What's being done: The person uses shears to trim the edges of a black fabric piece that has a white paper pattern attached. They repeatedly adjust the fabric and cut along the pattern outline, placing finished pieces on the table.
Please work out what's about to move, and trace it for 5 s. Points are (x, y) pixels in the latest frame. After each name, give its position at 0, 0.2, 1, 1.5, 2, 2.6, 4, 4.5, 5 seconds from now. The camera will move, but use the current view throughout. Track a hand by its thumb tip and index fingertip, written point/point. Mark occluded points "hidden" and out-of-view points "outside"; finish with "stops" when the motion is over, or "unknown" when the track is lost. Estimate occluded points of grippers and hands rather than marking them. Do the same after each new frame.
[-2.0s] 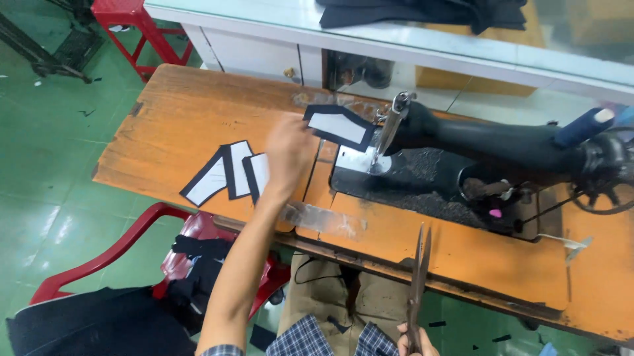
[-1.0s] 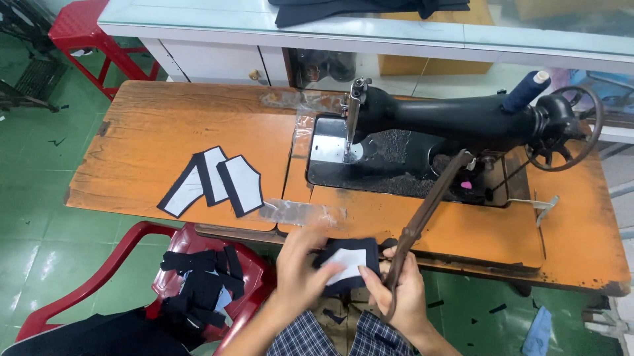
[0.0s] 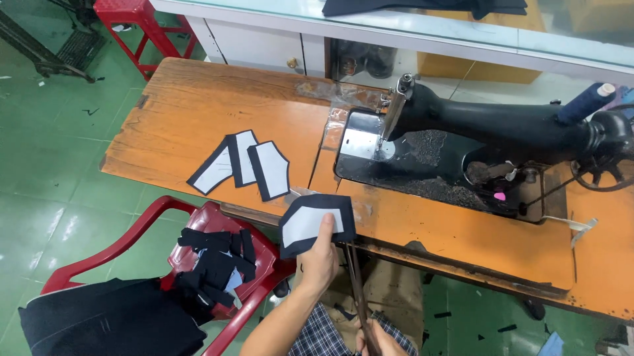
large metal tailor's shears: (361, 302) (365, 301) (371, 296) (371, 295) (371, 294) (372, 295) (377, 288) (394, 288) outside
black fabric piece with white pattern: (315, 224) (327, 235) (333, 236) (334, 236) (336, 237) (337, 238) (343, 250) (338, 222) (345, 238)
left hand: (327, 217)/(320, 202) (339, 229)/(332, 212) (348, 231)/(342, 217) (349, 231)/(343, 217) (351, 233)/(341, 215) (354, 233)/(342, 214) (362, 245)/(357, 235) (368, 227)/(347, 210) (354, 259)/(358, 256)
right hand: (371, 316)/(354, 327) (376, 304)/(353, 314) (359, 325)/(365, 324) (361, 324)/(366, 329) (362, 322)/(368, 334) (366, 327)/(366, 329) (370, 318)/(362, 308) (376, 327)/(375, 314) outside

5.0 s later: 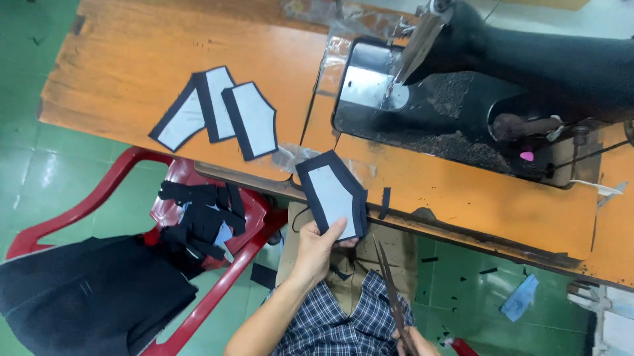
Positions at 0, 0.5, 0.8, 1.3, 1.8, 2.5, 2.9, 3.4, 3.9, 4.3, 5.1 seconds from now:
large metal tailor's shears: (393, 302) (371, 281) (374, 283) (374, 285) (373, 286) (371, 286) (369, 279) stops
black fabric piece with white pattern: (333, 196) (332, 204) (332, 205) (333, 206) (333, 208) (332, 221) (331, 220) (330, 221) (329, 222) (328, 223) (325, 213)
left hand: (344, 220)/(348, 215) (346, 231)/(349, 227) (346, 231)/(348, 231) (347, 233)/(348, 226) (347, 234)/(349, 228) (342, 226)/(339, 211) (343, 229)/(340, 212) (342, 227)/(338, 210) (342, 227)/(337, 214) (342, 227)/(337, 215) (339, 223)/(336, 206)
right hand: (406, 322)/(391, 336) (370, 320)/(363, 315) (374, 322)/(365, 319) (383, 309)/(368, 320) (372, 324)/(369, 323) (383, 303)/(366, 322) (365, 319)/(361, 309) (364, 314)/(359, 313) (364, 314)/(357, 313) (364, 316)/(358, 312) (375, 302)/(360, 312)

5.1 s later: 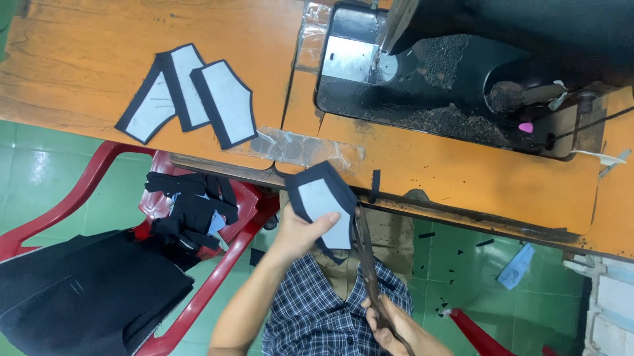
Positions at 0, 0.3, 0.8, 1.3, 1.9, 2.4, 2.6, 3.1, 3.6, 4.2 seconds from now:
large metal tailor's shears: (369, 274) (369, 274) (367, 270) (368, 266) (368, 268) (366, 261) (363, 256) stops
black fabric piece with white pattern: (323, 207) (330, 214) (329, 215) (329, 215) (331, 216) (335, 215) (335, 214) (337, 223) stops
left hand: (338, 217)/(335, 199) (338, 225)/(340, 216) (338, 225)/(340, 219) (338, 228)/(337, 222) (342, 230)/(343, 219) (332, 202)/(338, 192) (331, 200)/(336, 193) (337, 207)/(341, 206) (335, 207)/(338, 199) (338, 207)/(341, 203)
right hand: (378, 294)/(363, 305) (379, 296)/(370, 310) (380, 289)/(362, 304) (380, 291)/(367, 305) (371, 310)/(365, 304) (367, 301)/(362, 295) (363, 300)/(361, 288) (375, 274)/(350, 286) (358, 293)/(353, 283) (359, 292)/(353, 285)

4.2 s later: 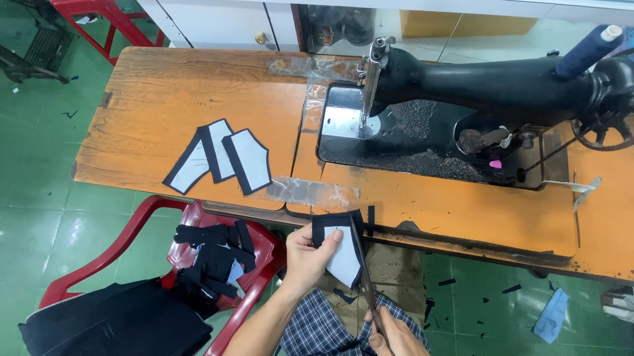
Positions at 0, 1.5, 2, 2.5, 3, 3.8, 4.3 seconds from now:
large metal tailor's shears: (368, 285) (369, 285) (372, 289) (372, 288) (421, 281) (435, 241) (391, 260)
black fabric piece with white pattern: (339, 248) (341, 253) (348, 261) (348, 263) (363, 311) (372, 267) (310, 234)
left hand: (337, 235)/(341, 233) (339, 235)/(342, 231) (348, 244)/(347, 250) (348, 248)/(346, 254) (383, 313)/(365, 305) (368, 323)/(402, 308) (321, 231)/(306, 215)
right hand: (366, 323)/(363, 320) (381, 306)/(361, 319) (380, 294)/(362, 316) (368, 310)/(363, 314) (383, 316)/(397, 303) (378, 281)/(391, 270) (393, 280)/(374, 289)

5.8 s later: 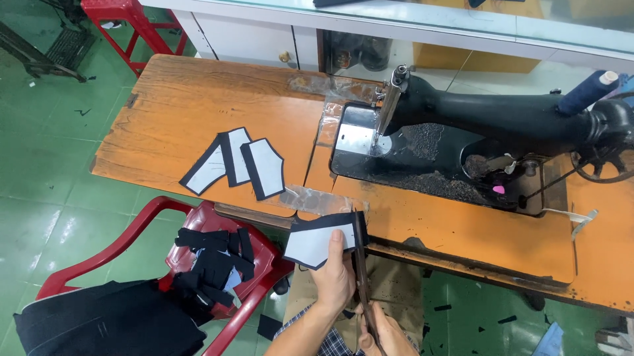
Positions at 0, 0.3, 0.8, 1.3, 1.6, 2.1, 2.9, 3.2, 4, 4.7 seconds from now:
large metal tailor's shears: (363, 285) (363, 285) (361, 285) (362, 287) (361, 288) (362, 283) (447, 280) (470, 270) (386, 284) (365, 296)
black fabric piece with white pattern: (322, 241) (321, 241) (319, 244) (318, 246) (319, 246) (321, 253) (360, 283) (389, 277) (334, 255) (339, 260)
left hand: (336, 235)/(319, 220) (336, 236)/(320, 220) (335, 238)/(315, 222) (335, 240)/(319, 224) (335, 240)/(317, 226) (339, 246)/(327, 232) (376, 289)/(378, 275) (394, 348)/(388, 353) (334, 244)/(339, 247) (340, 244)/(341, 253)
right hand: (357, 321)/(359, 312) (358, 327)/(356, 313) (356, 321)/(354, 318) (356, 320)/(354, 323) (354, 322)/(354, 324) (361, 315)/(357, 325) (387, 309)/(400, 298) (414, 296)/(431, 291) (381, 319)/(373, 313) (374, 312)/(355, 327)

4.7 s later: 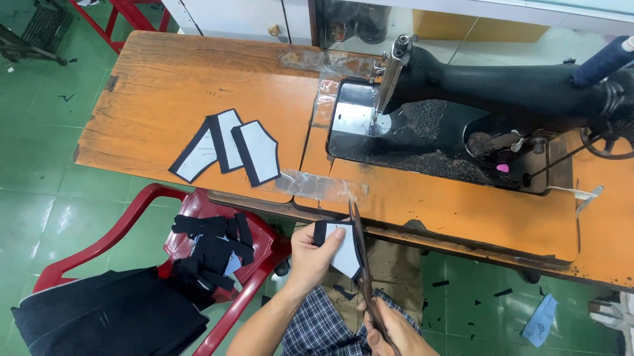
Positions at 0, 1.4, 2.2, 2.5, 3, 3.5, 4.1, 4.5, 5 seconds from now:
large metal tailor's shears: (366, 280) (372, 288) (374, 291) (375, 292) (375, 293) (376, 295) (377, 290) (367, 286) (370, 284)
black fabric piece with white pattern: (340, 247) (321, 246) (321, 249) (320, 248) (318, 251) (319, 252) (330, 245) (342, 243) (340, 243)
left hand: (340, 231)/(341, 240) (340, 238)/(329, 243) (339, 239)/(332, 244) (339, 241)/(329, 245) (338, 242)/(331, 246) (339, 242)/(333, 246) (340, 236)/(346, 231) (341, 226)/(345, 228) (343, 228)/(342, 234)
right hand: (375, 295)/(356, 310) (388, 308)/(368, 325) (376, 332)/(373, 322) (375, 332)/(372, 327) (378, 334)/(375, 326) (376, 333)/(376, 329) (393, 307)/(372, 316) (376, 305)/(359, 316) (377, 307)/(361, 320)

